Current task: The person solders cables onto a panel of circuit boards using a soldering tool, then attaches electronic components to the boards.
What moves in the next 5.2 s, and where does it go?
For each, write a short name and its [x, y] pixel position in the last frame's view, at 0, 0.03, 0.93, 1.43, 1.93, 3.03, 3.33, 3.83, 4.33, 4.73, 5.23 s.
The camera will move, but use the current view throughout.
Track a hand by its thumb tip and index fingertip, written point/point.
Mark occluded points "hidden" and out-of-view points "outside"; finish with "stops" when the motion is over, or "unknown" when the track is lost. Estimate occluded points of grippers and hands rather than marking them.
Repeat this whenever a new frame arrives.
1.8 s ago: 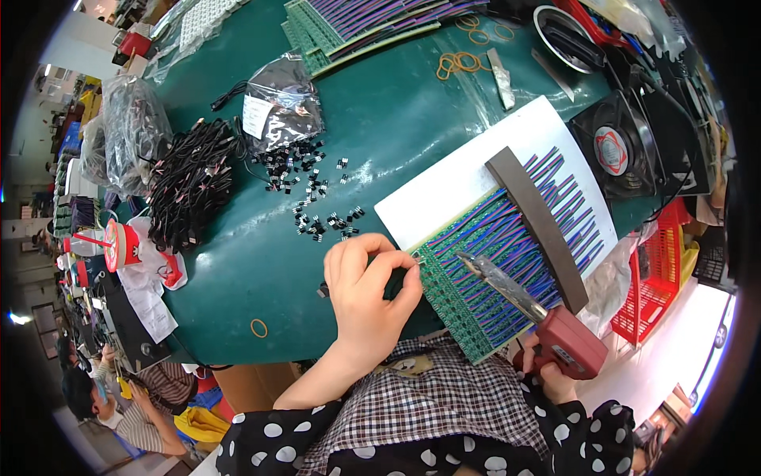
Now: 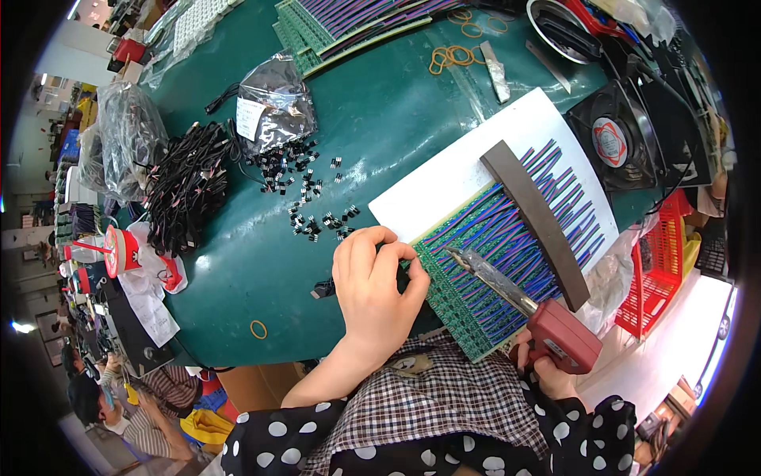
red soldering gun: [555, 328] [555, 328] [555, 328] [552, 331] [556, 330] [562, 333] [557, 333] [545, 334] [531, 342] [539, 341] [558, 327]
coiled black USB cable: [326, 288] [326, 288] [325, 288] [322, 288] [323, 289] [309, 258] [317, 254] [322, 253] [322, 253] [321, 253] [315, 254]
left hand: [407, 265]/[405, 256] [407, 264]/[406, 256] [412, 269]/[409, 260] [411, 272]/[409, 264] [418, 271]/[411, 268] [393, 257]/[387, 250] [405, 264]/[398, 256] [407, 266]/[408, 256] [408, 265]/[408, 255] [410, 264]/[408, 255] [394, 276]/[390, 277]
right hand: [529, 366]/[527, 317] [529, 366]/[527, 316] [537, 360]/[525, 324] [531, 368]/[526, 318] [529, 368]/[531, 316] [530, 372]/[534, 327] [533, 372]/[534, 314] [516, 368]/[521, 318] [500, 369]/[517, 319] [505, 372]/[521, 323] [524, 360]/[526, 325]

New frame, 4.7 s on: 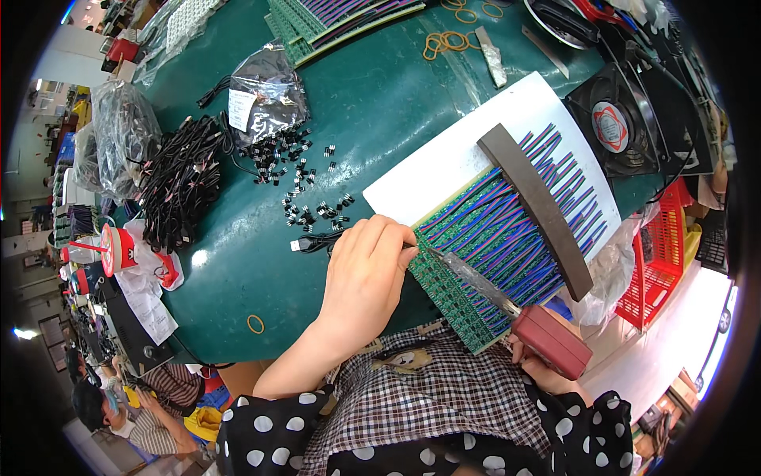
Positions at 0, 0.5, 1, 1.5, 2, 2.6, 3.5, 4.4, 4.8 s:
red soldering gun: [542, 333] [561, 319] [569, 302] [576, 311] [579, 316] [558, 329] [555, 331] [549, 340] [544, 342]
coiled black USB cable: hidden hidden [204, 174] [255, 192] [308, 281] [330, 291] [329, 291] hidden hidden
left hand: [408, 253]/[407, 243] [393, 266]/[388, 266] [208, 181]/[201, 177] [253, 209]/[247, 205] [341, 261]/[336, 250] [412, 266]/[408, 266] [409, 265]/[404, 268] [411, 272]/[411, 268] [412, 271]/[412, 269]
right hand: [507, 365]/[524, 314] [527, 352]/[528, 317] [550, 342]/[544, 310] [554, 344]/[549, 312] [555, 353]/[548, 312] [533, 365]/[534, 313] [513, 362]/[524, 320] [522, 373]/[531, 321] [512, 370]/[527, 325]

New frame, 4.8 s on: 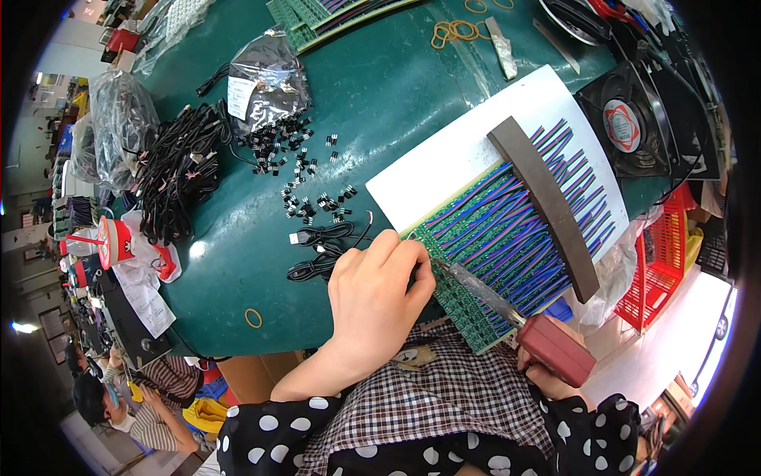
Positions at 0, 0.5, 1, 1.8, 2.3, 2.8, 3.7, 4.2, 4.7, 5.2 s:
red soldering gun: [546, 342] [567, 332] [569, 330] [563, 333] [565, 331] [557, 332] [545, 336] [554, 334] [542, 340] [551, 340]
coiled black USB cable: hidden hidden [350, 285] hidden hidden hidden [341, 213] stops
left hand: [414, 267]/[414, 266] [419, 267]/[414, 266] [340, 230]/[336, 222] [405, 286]/[424, 270] [419, 277]/[430, 269] [405, 290]/[426, 270] [402, 275]/[417, 259] [401, 273]/[419, 257] unknown
right hand: [513, 369]/[529, 324] [540, 372]/[536, 322] [544, 368]/[542, 313] [539, 370]/[540, 311] [538, 370]/[540, 308] [535, 369]/[536, 307] [527, 372]/[525, 319] [536, 370]/[526, 323] [514, 376]/[523, 318] [528, 378]/[532, 316]

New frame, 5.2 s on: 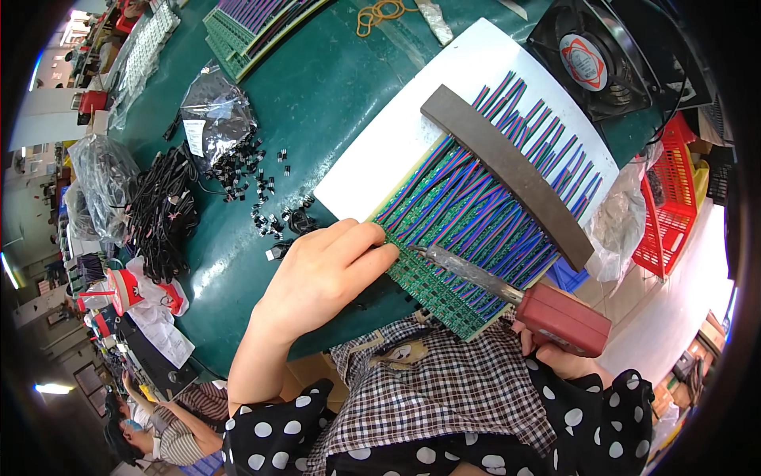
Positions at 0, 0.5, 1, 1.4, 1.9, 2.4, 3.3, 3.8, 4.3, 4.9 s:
red soldering gun: [551, 314] [546, 316] [542, 318] [567, 304] [585, 273] [581, 278] [576, 283] [572, 294] [563, 308] [552, 318]
coiled black USB cable: [301, 221] [315, 212] [315, 212] [305, 221] [325, 294] stops
coiled black USB cable: hidden hidden hidden hidden hidden [178, 207] [153, 231] [334, 272] [315, 300] [327, 307]
left hand: [372, 270]/[383, 252] [386, 271]/[388, 257] [386, 267]/[390, 255] [389, 272]/[386, 263] [224, 239]/[216, 226] [155, 213]/[158, 202] [145, 216]/[136, 207] [355, 261]/[354, 253] [392, 283]/[399, 270] [391, 287]/[400, 265]
right hand: [529, 359]/[528, 290] [526, 359]/[524, 294] [516, 359]/[521, 299] [548, 350]/[540, 308] [573, 313]/[563, 272] [573, 321]/[565, 275] [566, 327]/[557, 281] [552, 337]/[542, 290] [546, 352]/[537, 292] [522, 349]/[531, 304]

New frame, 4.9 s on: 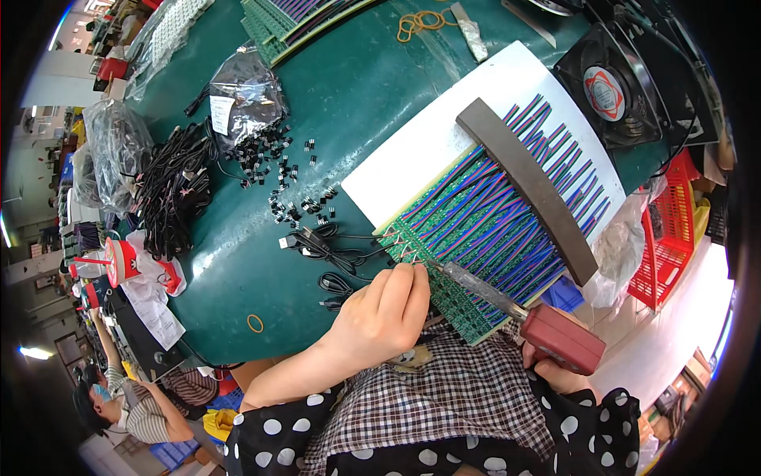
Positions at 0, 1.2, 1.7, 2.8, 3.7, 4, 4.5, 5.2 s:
red soldering gun: [551, 332] [548, 332] [555, 327] [548, 328] [572, 307] [572, 306] [572, 308] [558, 329]
coiled black USB cable: [334, 302] [335, 305] [347, 309] [340, 312] [349, 309] [362, 311] [362, 311] hidden
coiled black USB cable: hidden hidden hidden hidden hidden [236, 174] [207, 196] [403, 281]
left hand: [404, 287]/[417, 266] [405, 288]/[413, 271] [409, 279]/[415, 270] [411, 289]/[423, 272] [419, 295]/[427, 270] [237, 186]/[242, 171] [226, 176]/[224, 171] [417, 283]/[416, 276]
right hand: [519, 361]/[531, 318] [519, 369]/[531, 315] [535, 366]/[532, 308] [522, 360]/[532, 314] [552, 345]/[543, 319] [558, 347]/[549, 308] [551, 346]/[544, 317] [530, 366]/[532, 313]

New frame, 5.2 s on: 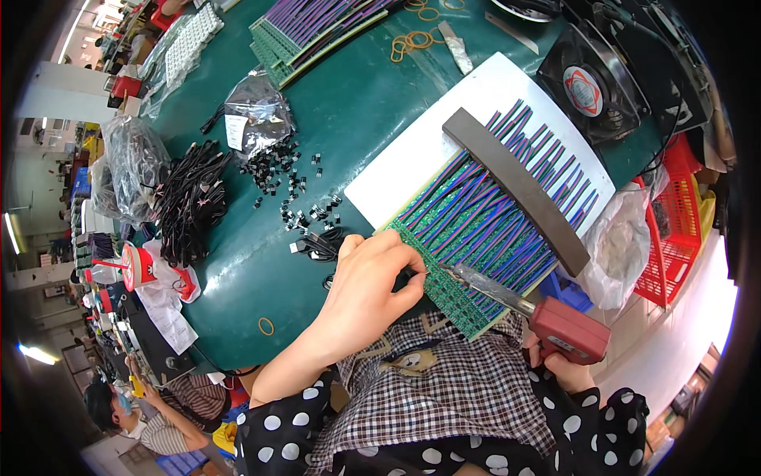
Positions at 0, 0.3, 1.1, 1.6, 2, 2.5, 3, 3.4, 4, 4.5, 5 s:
coiled black USB cable: [402, 280] [404, 280] [409, 277] [405, 279] [401, 280] [401, 285] [401, 291] [400, 295] [340, 322] [399, 288] hidden
left hand: [415, 281]/[413, 275] [414, 280]/[413, 274] [413, 280]/[414, 272] [414, 280]/[415, 270] [414, 280]/[413, 272] [419, 278]/[422, 273] [413, 286]/[399, 287] [417, 282]/[413, 274] [427, 275]/[423, 269] stops
right hand: [532, 363]/[533, 312] [524, 362]/[529, 317] [527, 364]/[530, 311] [528, 357]/[531, 313] [538, 361]/[537, 308] [538, 365]/[534, 311] [546, 364]/[542, 307] [555, 358]/[539, 314] [557, 361]/[544, 314] [555, 361]/[547, 312] [528, 365]/[530, 317]

